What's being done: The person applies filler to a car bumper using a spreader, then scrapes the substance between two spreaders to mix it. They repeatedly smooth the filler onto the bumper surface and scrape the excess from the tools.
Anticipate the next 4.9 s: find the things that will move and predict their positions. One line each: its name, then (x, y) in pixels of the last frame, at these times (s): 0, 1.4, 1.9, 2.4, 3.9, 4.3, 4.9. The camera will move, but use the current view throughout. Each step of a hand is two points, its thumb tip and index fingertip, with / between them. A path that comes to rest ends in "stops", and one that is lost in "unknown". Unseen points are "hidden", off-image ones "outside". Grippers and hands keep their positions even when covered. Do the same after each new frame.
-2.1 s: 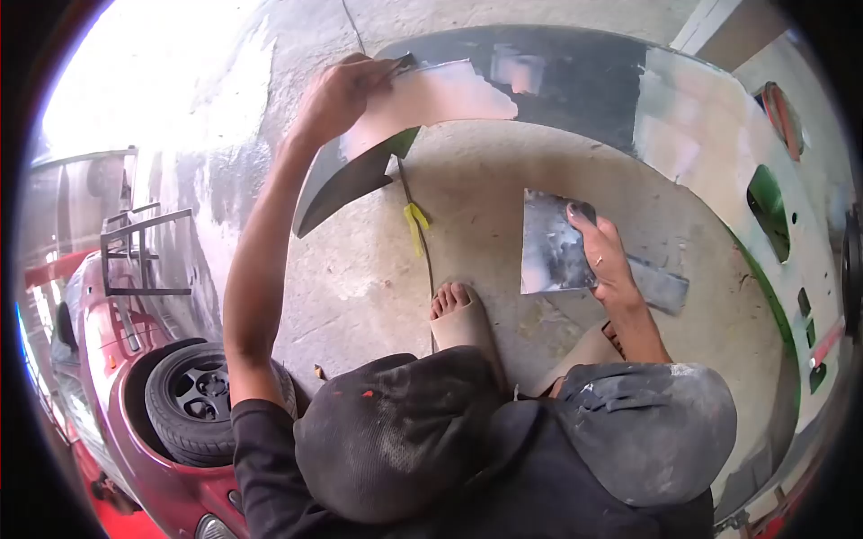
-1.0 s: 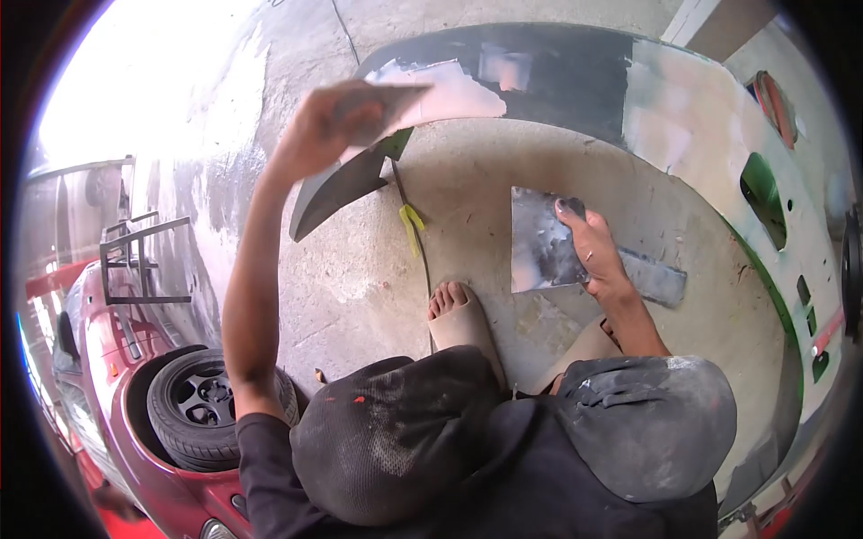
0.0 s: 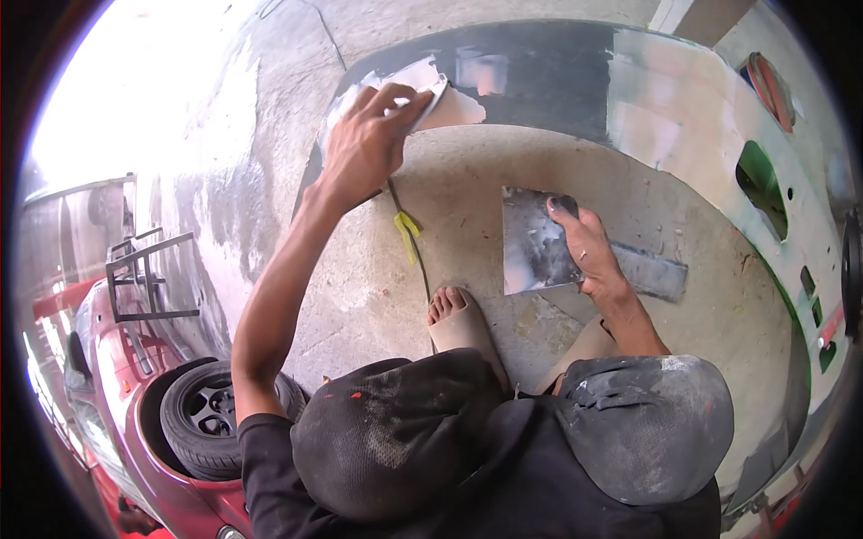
flat metal filler spreader: (421, 102) (492, 286) (416, 269) (278, 201) (307, 157) (316, 147) (338, 128)
dark stained metal spreader: (539, 241) (535, 238) (529, 240) (528, 244) (559, 229) (562, 227) (573, 227)
left hand: (397, 120)/(433, 99) (487, 288)/(504, 280) (410, 266)/(415, 265) (268, 186)/(273, 195) (304, 135)/(288, 149) (313, 126)/(298, 140) (337, 106)/(326, 118)
right hand: (552, 202)/(540, 211) (561, 198)/(541, 208) (552, 199)/(535, 205) (547, 202)/(536, 212) (582, 188)/(568, 202) (585, 188)/(571, 202) (594, 187)/(579, 200)

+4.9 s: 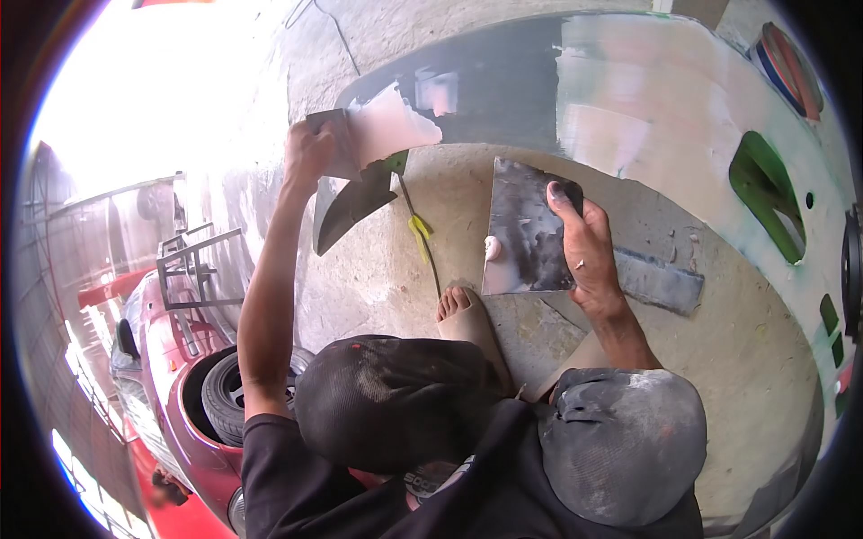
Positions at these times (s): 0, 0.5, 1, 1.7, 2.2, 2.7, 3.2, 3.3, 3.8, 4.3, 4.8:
flat metal filler spreader: (334, 143) (349, 132) (371, 121) (385, 196) (309, 193) (317, 188) (321, 177) (323, 175) (330, 164) (339, 153) (352, 141)
dark stained metal spreader: (530, 228) (539, 228) (544, 228) (555, 232) (515, 235) (510, 237) (514, 233) (514, 234) (519, 233) (525, 233) (531, 232)
left hand: (329, 125)/(324, 135) (344, 122)/(351, 123) (375, 111)/(378, 114) (366, 180)/(376, 177) (301, 179)/(309, 178) (310, 173)/(309, 178) (316, 162)/(314, 172) (317, 159)/(315, 171) (325, 148)/(323, 159) (333, 138)/(329, 148) (345, 132)/(341, 135)
right hand: (552, 185)/(539, 199) (563, 184)/(549, 200) (570, 184)/(550, 202) (582, 188)/(560, 194) (533, 193)/(523, 204) (529, 195)/(521, 203) (536, 190)/(523, 206) (537, 190)/(524, 205) (540, 189)/(524, 203) (549, 189)/(532, 203) (554, 186)/(539, 203)

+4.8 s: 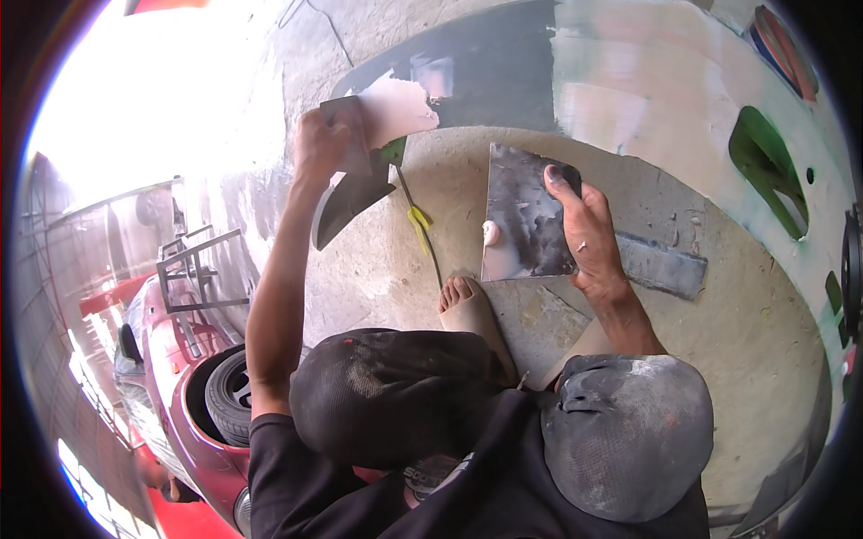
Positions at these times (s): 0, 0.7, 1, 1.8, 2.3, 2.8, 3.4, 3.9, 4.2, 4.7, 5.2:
flat metal filler spreader: (347, 132) (373, 116) (390, 108) (441, 100) (447, 229) (395, 225) (386, 258) (415, 243) (430, 286) (420, 249) (434, 241)
dark stained metal spreader: (529, 214) (537, 216) (545, 218) (559, 226) (596, 259) (484, 199) (469, 193) (432, 192) (472, 192) (512, 206) (509, 207)
left hand: (339, 124)/(335, 128) (375, 99)/(366, 108) (388, 87)/(390, 100) (453, 73)/(441, 97) (428, 208)/(441, 208) (385, 231)/(391, 215) (398, 256)/(382, 237) (410, 254)/(403, 234) (435, 280)/(436, 258) (405, 258)/(436, 236) (420, 268)/(453, 236)
right hand: (550, 167)/(535, 185) (563, 169)/(544, 186) (571, 171)/(551, 187) (587, 180)/(564, 190) (618, 224)/(602, 226) (487, 159)/(488, 169) (476, 158)/(476, 168) (437, 138)/(437, 162) (490, 137)/(494, 174) (534, 162)/(539, 206) (529, 163)/(551, 212)

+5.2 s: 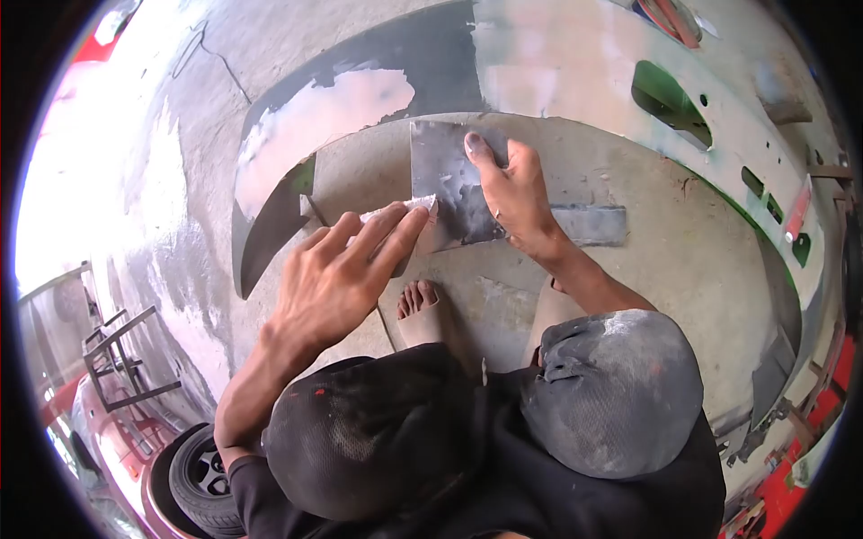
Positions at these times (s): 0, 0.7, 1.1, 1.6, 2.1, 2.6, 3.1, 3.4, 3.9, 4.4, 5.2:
flat metal filler spreader: (402, 220) (406, 248) (349, 227) (358, 252) (381, 230) (340, 269) (396, 271) (342, 224) (397, 259) (260, 152) (224, 127)
dark stained metal spreader: (456, 183) (451, 193) (440, 191) (441, 178) (437, 202) (438, 194) (431, 183) (423, 202) (438, 217) (473, 220) (474, 206)
left hand: (389, 255)/(424, 208) (390, 254)/(423, 230) (340, 219)/(355, 195) (345, 237)/(360, 219) (378, 226)/(399, 201) (312, 259)/(333, 236) (361, 255)/(383, 236) (334, 209)/(339, 193) (385, 248)/(401, 227) (235, 141)/(246, 127) (217, 112)/(218, 114)
right hand: (469, 139)/(495, 179) (461, 145)/(487, 184) (449, 139)/(445, 167) (449, 127)/(439, 153) (441, 155)/(452, 183) (438, 145)/(427, 158) (441, 139)/(447, 165) (420, 158)/(440, 181) (435, 177)/(433, 193) (474, 172)/(470, 182) (470, 157)/(477, 181)

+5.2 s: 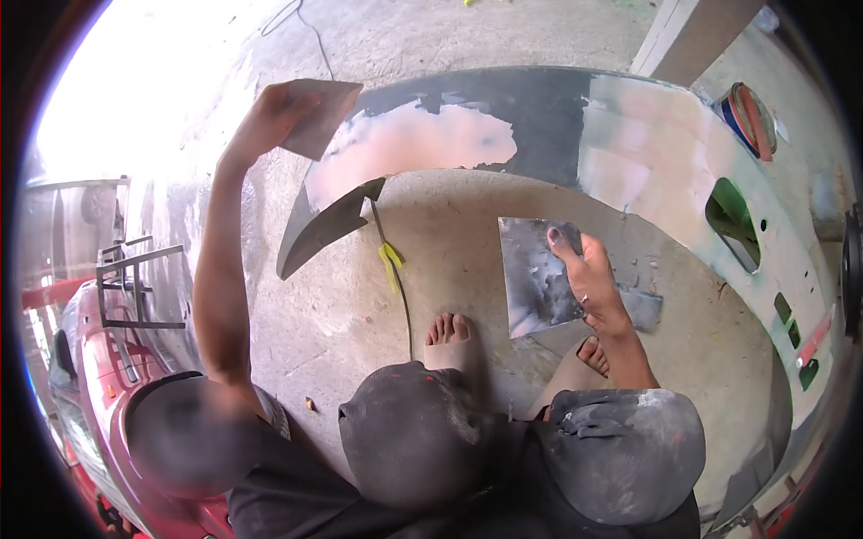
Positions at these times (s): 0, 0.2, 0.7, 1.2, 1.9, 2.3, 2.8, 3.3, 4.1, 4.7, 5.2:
flat metal filler spreader: (318, 116) (296, 131) (289, 148) (499, 83) (589, 79) (573, 91) (560, 143) (542, 163) (518, 93) (495, 150) (435, 126)
dark stained metal spreader: (541, 275) (535, 275) (532, 272) (537, 278) (554, 283) (542, 282) (535, 295) (528, 321) (533, 306) (516, 300) (520, 307)
left hand: (316, 99)/(315, 99) (292, 114)/(290, 119) (280, 130)/(281, 132) (510, 66)/(496, 58) (569, 75)/(596, 75) (529, 120)/(594, 101) (520, 164)/(583, 146) (539, 170)/(582, 153) (486, 107)/(530, 83) (470, 180)/(515, 149) (432, 108)/(429, 116)
right hand: (552, 229)/(549, 251) (544, 228)/(543, 252) (538, 228)/(531, 240) (549, 238)/(539, 247) (563, 240)/(553, 261) (553, 238)/(537, 247) (544, 248)/(529, 253) (524, 287)/(529, 297) (531, 264)/(527, 277) (515, 257)/(511, 265) (521, 266)/(518, 280)

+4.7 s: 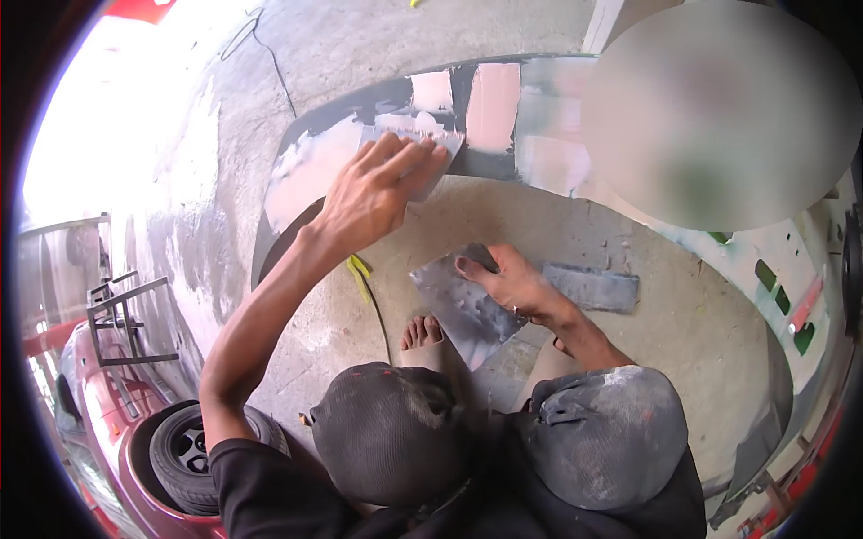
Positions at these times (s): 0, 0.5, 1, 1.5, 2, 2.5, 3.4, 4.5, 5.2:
flat metal filler spreader: (421, 155) (348, 144) (402, 94) (393, 163) (404, 249) (456, 314) (496, 339) (418, 236) (467, 291)
dark stained metal spreader: (467, 302) (470, 308) (474, 303) (465, 305) (510, 251) (515, 255) (507, 244) (463, 278) (499, 255)
left hand: (401, 189)/(440, 151) (339, 129)/(344, 135) (375, 126)/(407, 93) (380, 189)/(415, 150) (384, 267)/(389, 248) (484, 337)/(465, 293) (477, 336)/(500, 326) (393, 213)/(457, 212) (451, 248)/(480, 256)
right hand: (459, 260)/(460, 266) (464, 268)/(466, 281) (469, 262)/(467, 272) (459, 257)/(455, 262) (545, 210)/(532, 236) (549, 208)/(530, 236) (543, 203)/(520, 207) (486, 228)/(466, 247) (526, 210)/(498, 220)

